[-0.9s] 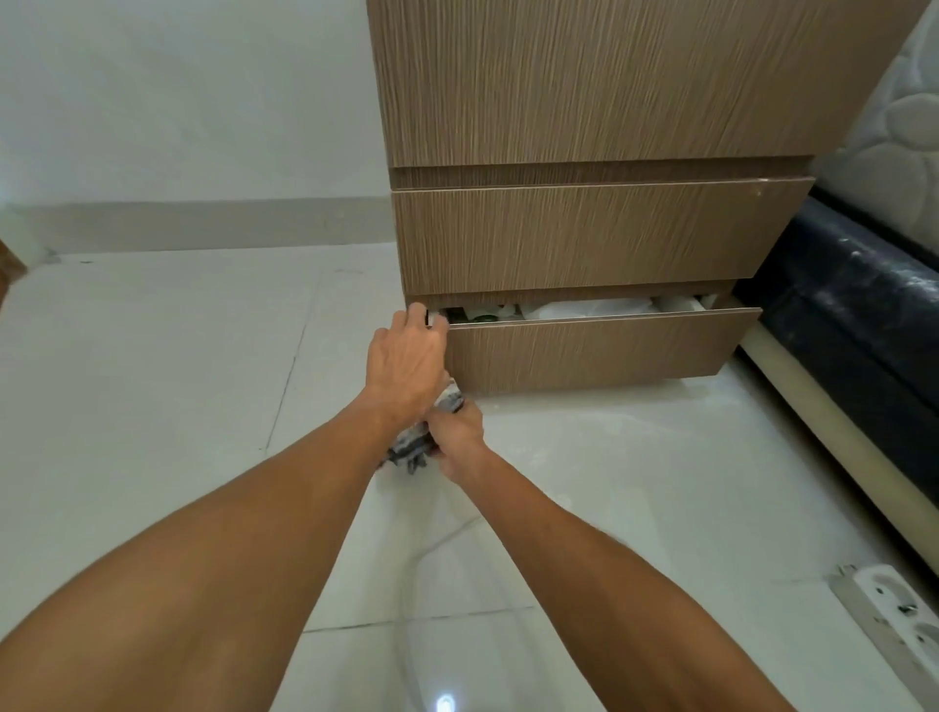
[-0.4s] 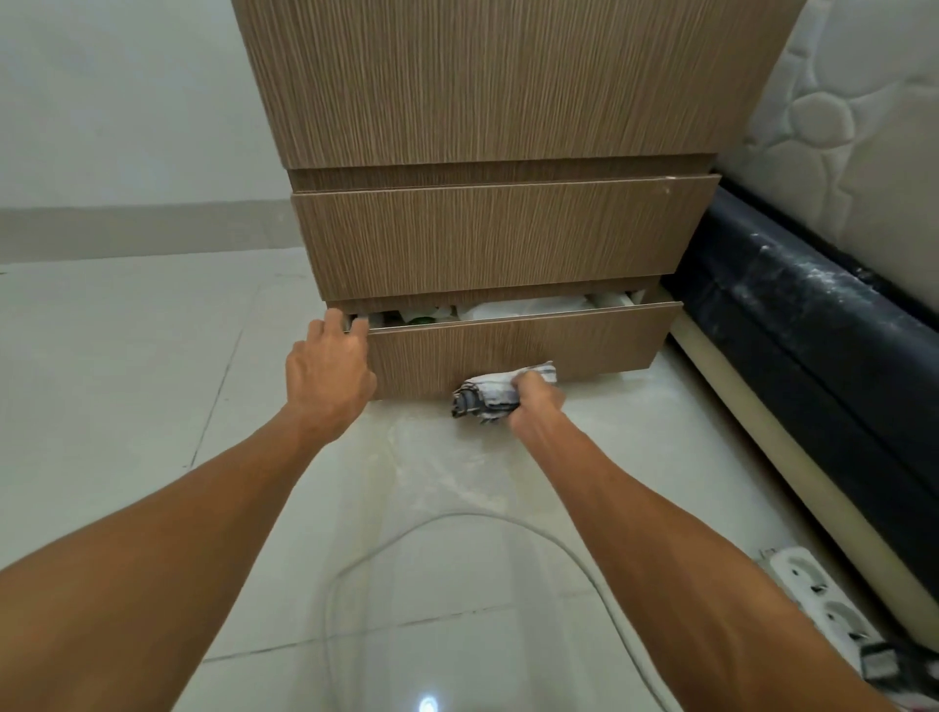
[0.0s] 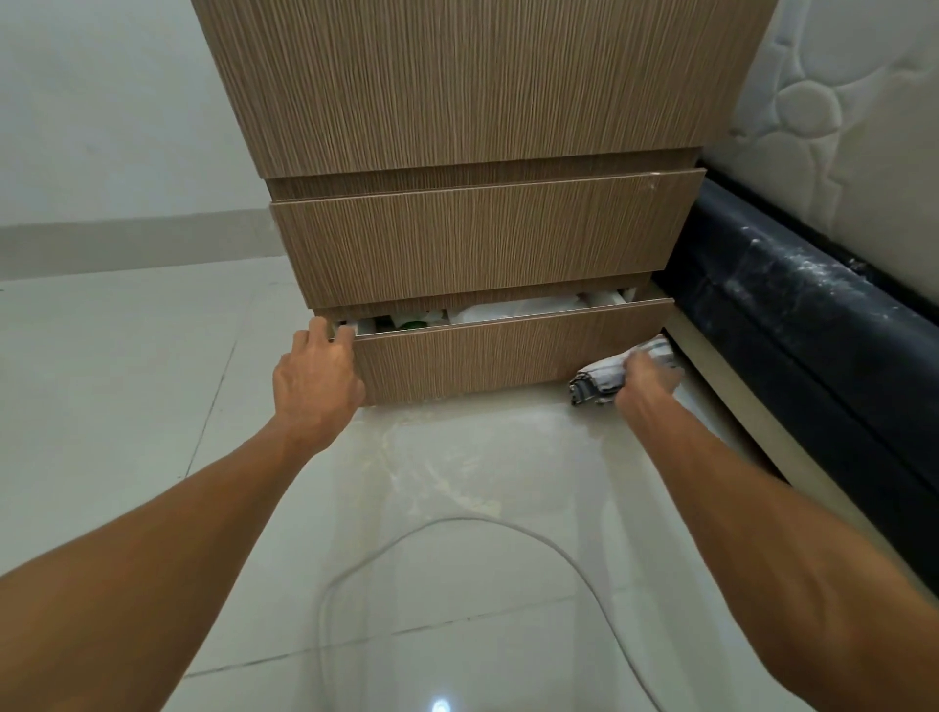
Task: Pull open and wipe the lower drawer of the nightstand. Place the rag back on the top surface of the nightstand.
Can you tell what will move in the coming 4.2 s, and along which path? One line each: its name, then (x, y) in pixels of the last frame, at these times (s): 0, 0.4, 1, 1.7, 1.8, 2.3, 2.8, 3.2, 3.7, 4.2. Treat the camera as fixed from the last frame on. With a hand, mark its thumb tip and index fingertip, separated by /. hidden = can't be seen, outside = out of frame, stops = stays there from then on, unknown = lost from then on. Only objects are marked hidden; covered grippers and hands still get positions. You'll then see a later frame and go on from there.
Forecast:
gray and white striped rag: (616, 373) (617, 369) (600, 369) (531, 373) (504, 377) (386, 398) (321, 447) (125, 275) outside outside
wood-grain nightstand drawer: (506, 355) (490, 351) (483, 338) (487, 335) (486, 336) (484, 335) (485, 324) stops
left hand: (346, 365)/(342, 341) (339, 344)/(312, 338) (341, 326)/(314, 321) (345, 326)/(321, 323) (343, 326)/(321, 326) (329, 325)/(318, 325) (246, 410)/(259, 432) (65, 226)/(69, 240) outside outside
right hand: (625, 356)/(651, 359) (639, 346)/(672, 355) (620, 350)/(645, 352) (536, 375)/(538, 365) (504, 377)/(509, 370) (387, 401)/(412, 387) (335, 433)/(326, 435) (192, 209)/(157, 277) outside outside

